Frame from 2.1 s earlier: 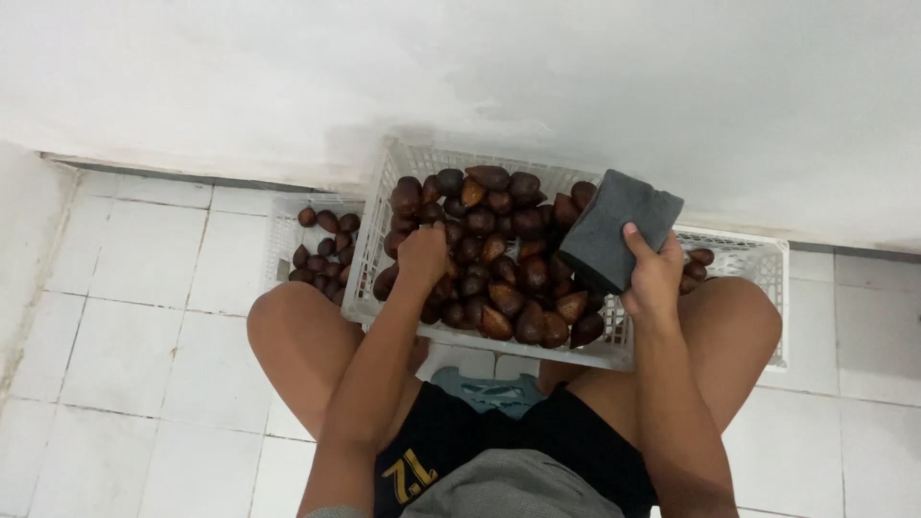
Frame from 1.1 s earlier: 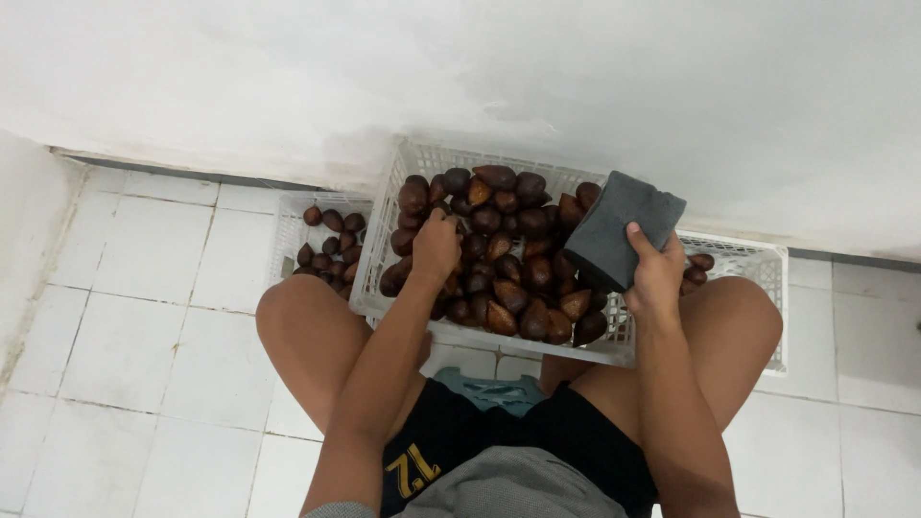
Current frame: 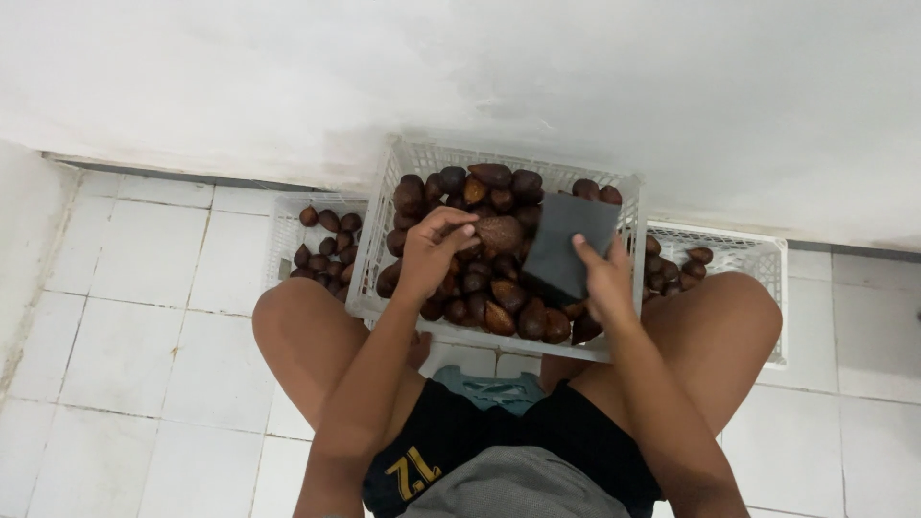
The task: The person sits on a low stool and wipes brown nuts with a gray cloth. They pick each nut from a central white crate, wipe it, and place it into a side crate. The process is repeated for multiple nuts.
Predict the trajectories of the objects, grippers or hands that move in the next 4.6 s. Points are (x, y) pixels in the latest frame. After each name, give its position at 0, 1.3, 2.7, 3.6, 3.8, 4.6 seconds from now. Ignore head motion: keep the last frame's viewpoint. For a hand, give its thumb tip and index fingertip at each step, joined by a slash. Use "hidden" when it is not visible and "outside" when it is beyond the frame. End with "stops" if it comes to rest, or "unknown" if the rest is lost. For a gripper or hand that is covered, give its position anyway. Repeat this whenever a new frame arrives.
gray cloth: (570, 245) (557, 240) (529, 269) (563, 246) (594, 243) (546, 257)
brown teardrop-shaped nut: (498, 233) (505, 232) (505, 279) (529, 256) (528, 254) (514, 252)
left hand: (470, 227)/(476, 219) (498, 240)/(497, 220) (526, 293)/(522, 268) (528, 272)/(521, 242) (530, 271)/(521, 241) (522, 257)/(512, 235)
right hand: (573, 235)/(589, 220) (568, 240)/(588, 216) (525, 280)/(533, 266) (599, 217)/(560, 219) (645, 204)/(605, 207) (568, 233)/(556, 230)

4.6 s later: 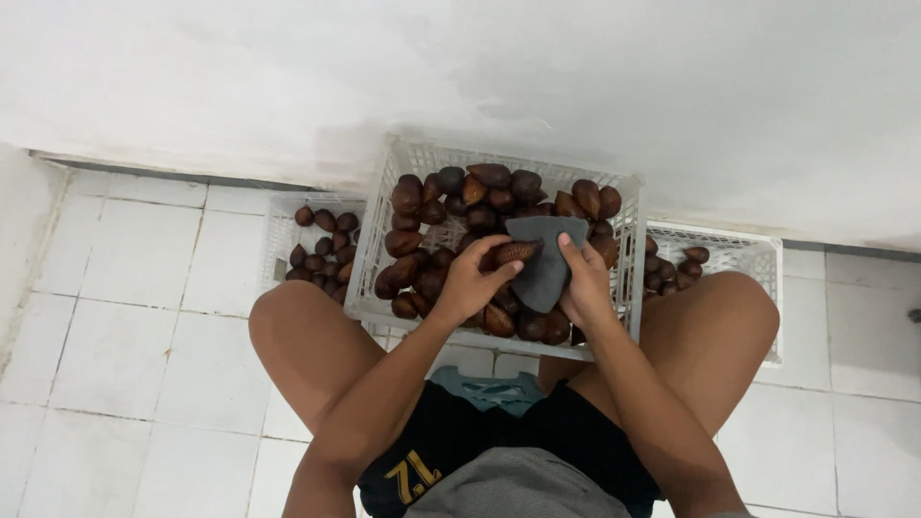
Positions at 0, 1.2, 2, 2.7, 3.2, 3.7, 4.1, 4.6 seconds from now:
gray cloth: (545, 259) (565, 249) (549, 268) (536, 252) (536, 275) (568, 253) (547, 271) (561, 254)
brown teardrop-shaped nut: (514, 255) (516, 258) (506, 257) (497, 268) (502, 274) (504, 268) (508, 273) (500, 254)
left hand: (522, 260)/(511, 237) (516, 257)/(517, 242) (504, 246)/(507, 238) (504, 250)/(510, 246) (523, 271)/(507, 250) (517, 266)/(503, 239) (517, 266)/(507, 244) (514, 258)/(513, 233)
right hand: (567, 235)/(554, 232) (581, 228)/(581, 222) (549, 253)/(546, 240) (548, 250)/(531, 230) (530, 261)/(526, 244) (576, 236)/(578, 221) (532, 264)/(533, 243) (584, 226)/(581, 230)

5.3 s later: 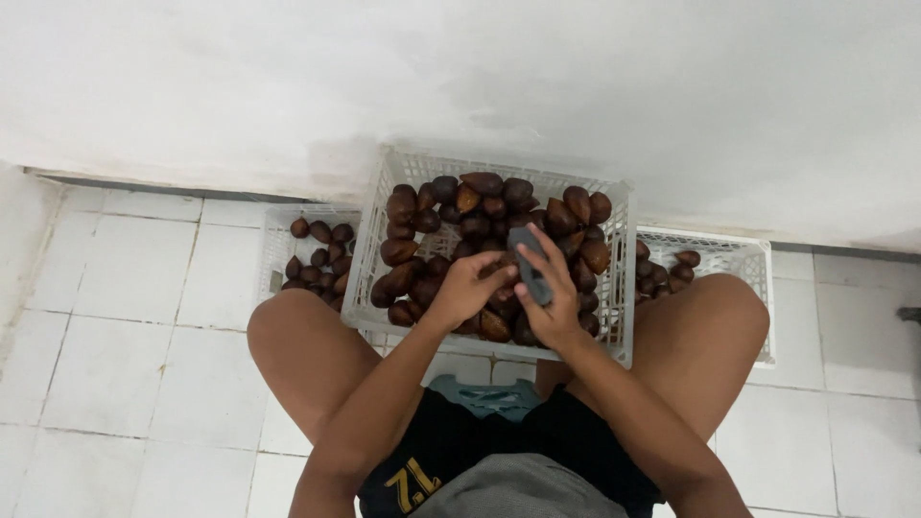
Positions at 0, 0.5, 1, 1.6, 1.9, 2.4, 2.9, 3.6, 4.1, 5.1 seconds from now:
gray cloth: (530, 262) (552, 246) (529, 277) (529, 259) (535, 278) (526, 254) (542, 264) (547, 254) (520, 258) (536, 272)
brown teardrop-shaped nut: (504, 270) (503, 247) (518, 267) (508, 274) (524, 270) (504, 269) (518, 262) (505, 243) (499, 271) (517, 275)
left hand: (517, 269)/(519, 259) (507, 255)/(499, 232) (512, 272)/(518, 257) (513, 274)/(514, 262) (515, 277)/(525, 256) (515, 273)/(512, 260) (516, 269)/(514, 247) (499, 251)/(503, 244) (514, 263)/(518, 246) (517, 287)/(520, 266)
right hand: (516, 283)/(520, 241) (575, 217)/(567, 209) (530, 225)/(527, 236) (525, 248)/(513, 238) (546, 223)/(538, 258) (534, 269)/(526, 224) (568, 217)/(544, 235) (585, 232)/(555, 222) (504, 275)/(511, 232) (531, 238)/(517, 248)

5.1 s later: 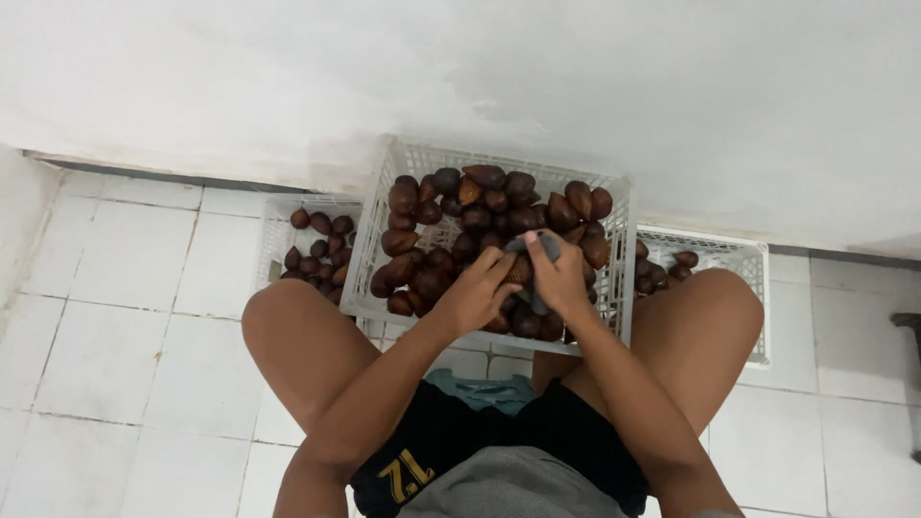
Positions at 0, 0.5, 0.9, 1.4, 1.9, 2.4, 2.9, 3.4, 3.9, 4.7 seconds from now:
gray cloth: (535, 265) (532, 254) (531, 267) (560, 258) (542, 277) (569, 252) (579, 239) (536, 270) (582, 233) (583, 246)
brown teardrop-shaped nut: (517, 268) (507, 266) (518, 267) (531, 260) (519, 257) (516, 258) (501, 244) (517, 275) (513, 261) (540, 281)
left hand: (517, 280)/(520, 258) (510, 257)/(524, 254) (514, 277)/(522, 252) (517, 269)/(533, 251) (515, 271)/(526, 236) (512, 272)/(492, 242) (492, 259)/(484, 222) (524, 294)/(514, 261) (510, 267)/(492, 255) (533, 280)/(521, 283)
right hand: (532, 231)/(518, 241) (521, 276)/(514, 233) (529, 226)/(530, 262) (571, 204)/(561, 232) (543, 223)/(537, 243) (578, 210)/(566, 225) (600, 211)/(590, 197) (533, 230)/(538, 273) (593, 247)/(587, 212) (624, 220)/(585, 224)

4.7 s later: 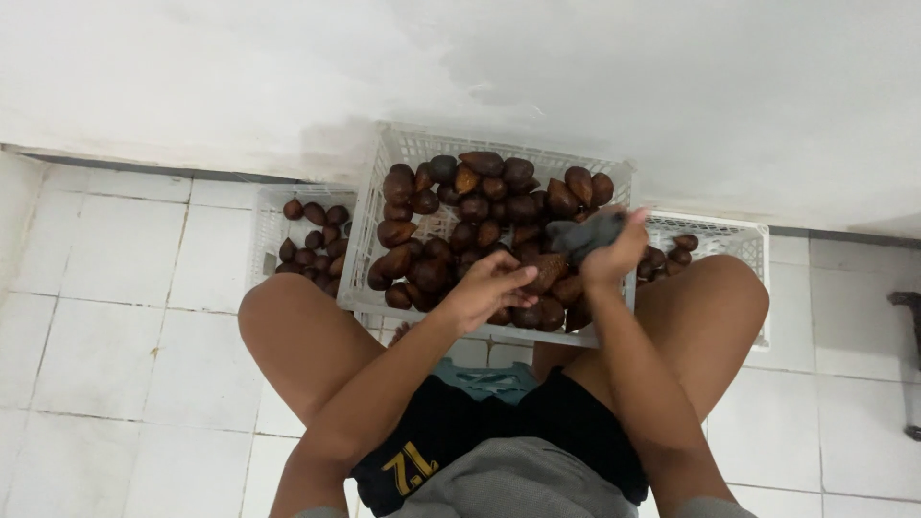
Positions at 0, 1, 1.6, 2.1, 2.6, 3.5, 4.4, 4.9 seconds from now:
gray cloth: (587, 236) (625, 217) (513, 256) (534, 248) (573, 231) (574, 229) (559, 244) (597, 229)
brown teardrop-shaped nut: (543, 272) (502, 237) (485, 262) (515, 263) (506, 231) (550, 261) (537, 268) (542, 273)
left hand: (535, 271)/(522, 274) (500, 249)/(479, 236) (500, 270)/(501, 254) (521, 272)/(520, 267) (503, 252)/(478, 224) (551, 278)/(539, 249) (542, 280)/(522, 260) (534, 269)/(533, 265)
right hand: (630, 210)/(588, 214) (712, 186)/(660, 183) (499, 285)/(497, 233) (528, 219)/(548, 267) (634, 185)/(571, 185) (608, 208)/(574, 221) (620, 213)/(569, 228) (658, 200)/(614, 213)

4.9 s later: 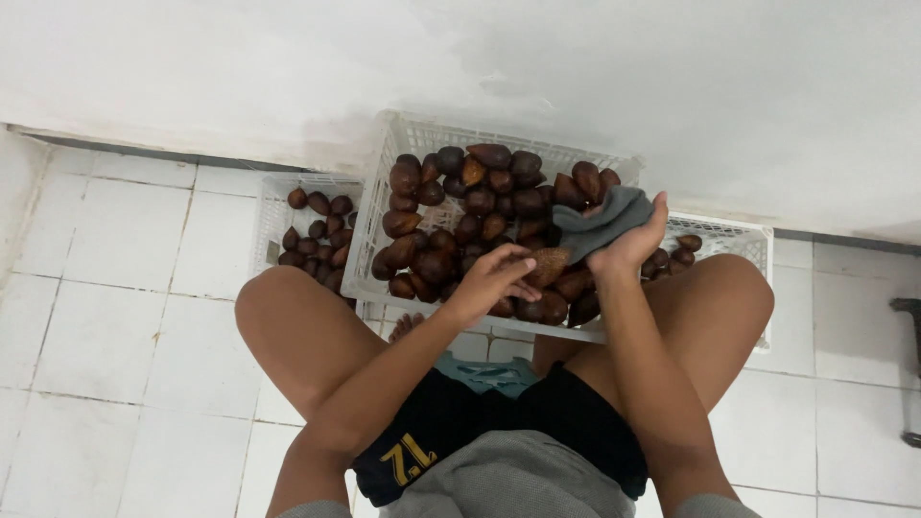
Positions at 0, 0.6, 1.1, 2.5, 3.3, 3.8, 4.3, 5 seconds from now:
gray cloth: (602, 223) (572, 237) (594, 232) (545, 252) (585, 233) (530, 241) (546, 240) (546, 246)
brown teardrop-shaped nut: (545, 266) (541, 260) (550, 268) (519, 266) (517, 249) (518, 268) (516, 246) (516, 253)
left hand: (538, 262)/(537, 258) (540, 277)/(541, 268) (545, 286)/(544, 274) (508, 282)/(510, 256) (524, 274)/(513, 245) (531, 285)/(520, 248) (518, 254)/(506, 232) (508, 257)/(507, 242)
right hand: (663, 195)/(619, 207) (617, 201)/(574, 203) (651, 201)/(605, 225) (584, 206)/(544, 218) (642, 195)/(602, 200) (570, 211)/(541, 251) (592, 195)/(547, 200) (579, 201)/(545, 221)

